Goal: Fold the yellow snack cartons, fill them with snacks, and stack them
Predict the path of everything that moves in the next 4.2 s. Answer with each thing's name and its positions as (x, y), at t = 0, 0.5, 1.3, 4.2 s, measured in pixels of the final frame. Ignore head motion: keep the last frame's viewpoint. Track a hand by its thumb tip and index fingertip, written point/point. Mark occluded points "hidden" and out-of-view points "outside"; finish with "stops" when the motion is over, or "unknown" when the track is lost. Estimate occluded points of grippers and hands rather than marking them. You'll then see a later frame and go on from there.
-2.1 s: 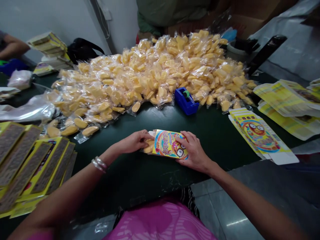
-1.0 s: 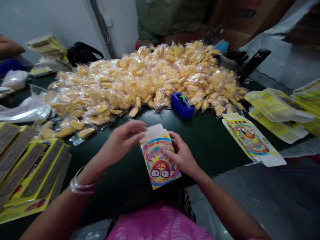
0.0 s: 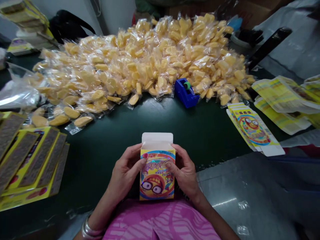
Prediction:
yellow snack carton: (157, 171) (157, 182) (159, 183) (154, 172)
left hand: (145, 160)/(143, 148) (143, 159)/(143, 153) (153, 153)/(149, 157) (143, 154)/(143, 152)
right hand: (165, 164)/(169, 148) (170, 160)/(171, 156) (169, 154)/(171, 156) (189, 101)/(188, 103)

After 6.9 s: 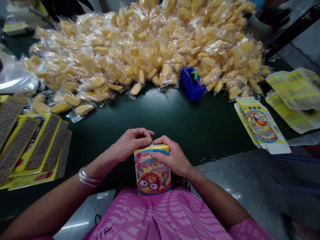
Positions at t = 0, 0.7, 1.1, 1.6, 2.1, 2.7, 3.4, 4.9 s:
yellow snack carton: (153, 170) (153, 171) (151, 172) (150, 172) (151, 173) (151, 174) (148, 180) (164, 138)
piece of clear tape: (150, 143) (143, 138) (146, 145) (143, 140) (149, 148) (146, 149) (142, 151) hidden
left hand: (155, 139)/(148, 141) (147, 137)/(142, 139) (151, 145)/(145, 147) (146, 136)/(141, 139) (149, 148)/(146, 152) (145, 150)/(149, 155) (146, 157)/(143, 148) (123, 128)/(123, 120)
right hand: (150, 155)/(154, 146) (152, 149)/(154, 146) (151, 152)/(152, 146) (146, 156)/(151, 147) (152, 143)/(150, 145) (142, 157)/(150, 147) (143, 166)/(146, 155) (178, 129)/(176, 123)

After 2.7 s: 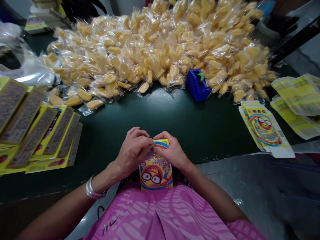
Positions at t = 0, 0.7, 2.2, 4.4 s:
yellow snack carton: (156, 167) (153, 171) (169, 134) hidden
left hand: (151, 144)/(155, 148) (153, 149)/(149, 142) (131, 122)/(131, 116) unknown
right hand: (149, 150)/(155, 142) (149, 158)/(151, 148) (183, 126)/(181, 120) unknown

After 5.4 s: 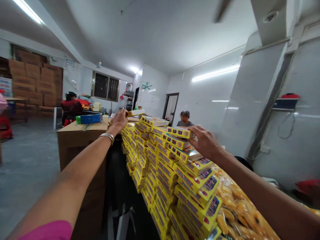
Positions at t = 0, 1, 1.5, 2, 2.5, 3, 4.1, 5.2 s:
right hand: (192, 137)/(187, 130) (175, 135)/(181, 123) unknown

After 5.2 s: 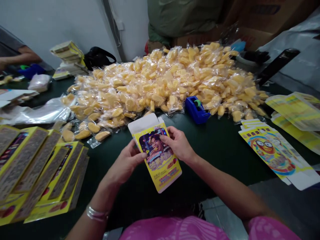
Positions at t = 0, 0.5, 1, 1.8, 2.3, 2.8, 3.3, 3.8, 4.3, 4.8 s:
yellow snack carton: (158, 155) (156, 168) (159, 188) (156, 191) (156, 191) (157, 192) (158, 195) (161, 199) (161, 196) (164, 197)
left hand: (146, 150)/(144, 134) (145, 160)/(130, 137) (144, 168)/(145, 159) (143, 159)/(142, 167) (151, 160)/(149, 162) (148, 159)/(147, 161) (146, 165)/(146, 166) (147, 167)/(146, 171) (152, 163)/(146, 168) (150, 166)/(147, 174)
right hand: (160, 135)/(163, 134) (168, 155)/(166, 134) (167, 162)/(165, 157) (164, 163)/(164, 167) (166, 158)/(163, 159) (167, 161)/(169, 162) (169, 164)/(168, 166) (171, 168)/(168, 168) (170, 168)/(168, 165) (171, 162)/(172, 166)

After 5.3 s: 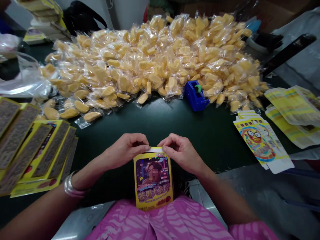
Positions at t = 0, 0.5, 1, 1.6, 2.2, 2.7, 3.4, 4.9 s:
yellow snack carton: (153, 179) (154, 178) (154, 179) (150, 159) (155, 154) (155, 155) (162, 171) (166, 164)
piece of clear tape: hidden hidden hidden hidden hidden (201, 107) (159, 129) (157, 132)
left hand: (152, 147)/(147, 153) (143, 151)/(143, 151) (137, 156)/(140, 153) (147, 132)/(144, 131) (150, 133)/(150, 131) (149, 130)/(147, 127) (165, 127)/(160, 128) (158, 131)/(155, 132)
right hand: (163, 147)/(164, 151) (165, 151)/(163, 147) (162, 154)/(164, 151) (184, 122)/(181, 125) (210, 87)/(207, 94) (202, 101)/(199, 103) (158, 155)/(155, 132) (165, 141)/(166, 135)

